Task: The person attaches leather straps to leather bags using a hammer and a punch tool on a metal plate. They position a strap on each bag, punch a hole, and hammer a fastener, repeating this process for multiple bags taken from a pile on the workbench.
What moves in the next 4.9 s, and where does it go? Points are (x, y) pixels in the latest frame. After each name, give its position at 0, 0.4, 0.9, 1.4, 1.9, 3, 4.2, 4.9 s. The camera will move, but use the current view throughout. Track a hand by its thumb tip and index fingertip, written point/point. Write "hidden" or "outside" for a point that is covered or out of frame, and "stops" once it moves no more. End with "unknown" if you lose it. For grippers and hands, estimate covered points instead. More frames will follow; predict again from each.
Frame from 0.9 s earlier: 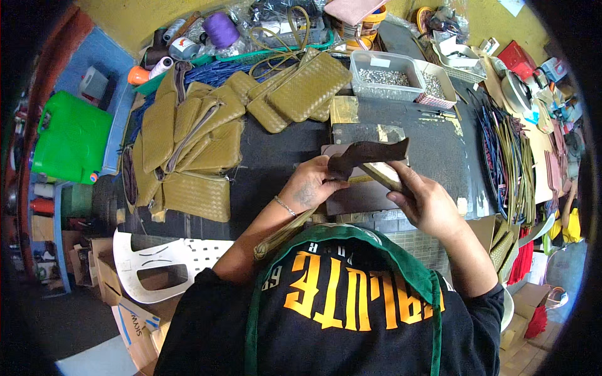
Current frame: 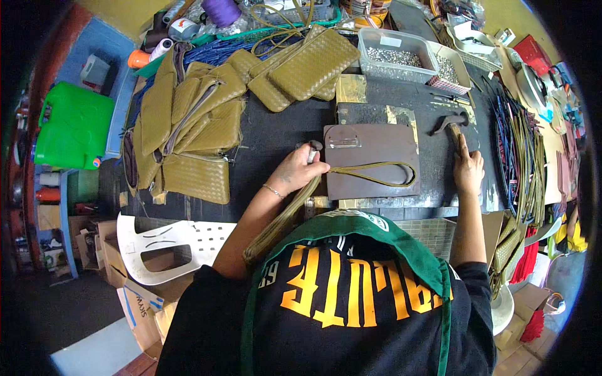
metal punch tool: (313, 150) (305, 153) (309, 174) (305, 174) (301, 169) (322, 173) (309, 156) (320, 158)
olive leather pouch with wrist strap: (285, 216) (280, 226) (286, 242) (293, 244) (292, 242) (287, 243) (278, 235) (279, 232)
left hand: (326, 165)/(316, 162) (321, 167)/(313, 162) (329, 184)/(317, 183) (330, 172)/(318, 182) (330, 171)/(318, 180) (343, 186)/(325, 189) (333, 168)/(312, 173) (333, 182)/(317, 176)
right hand: (460, 157)/(462, 136) (435, 152)/(442, 139) (359, 162)/(351, 159) (368, 162)/(360, 156) (368, 158)/(362, 164) (360, 164)/(354, 163) (358, 199)/(361, 190) (362, 184)/(357, 170)

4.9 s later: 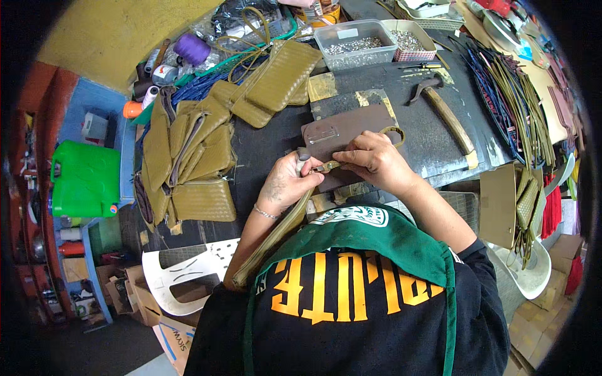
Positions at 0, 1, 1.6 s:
metal punch tool: (303, 157) (304, 161) (281, 160)
left hand: (321, 175)/(304, 173) (318, 179)/(307, 176) (303, 168)/(296, 173)
right hand: (348, 170)/(339, 158) (351, 176)/(339, 160) (326, 178)/(320, 171)

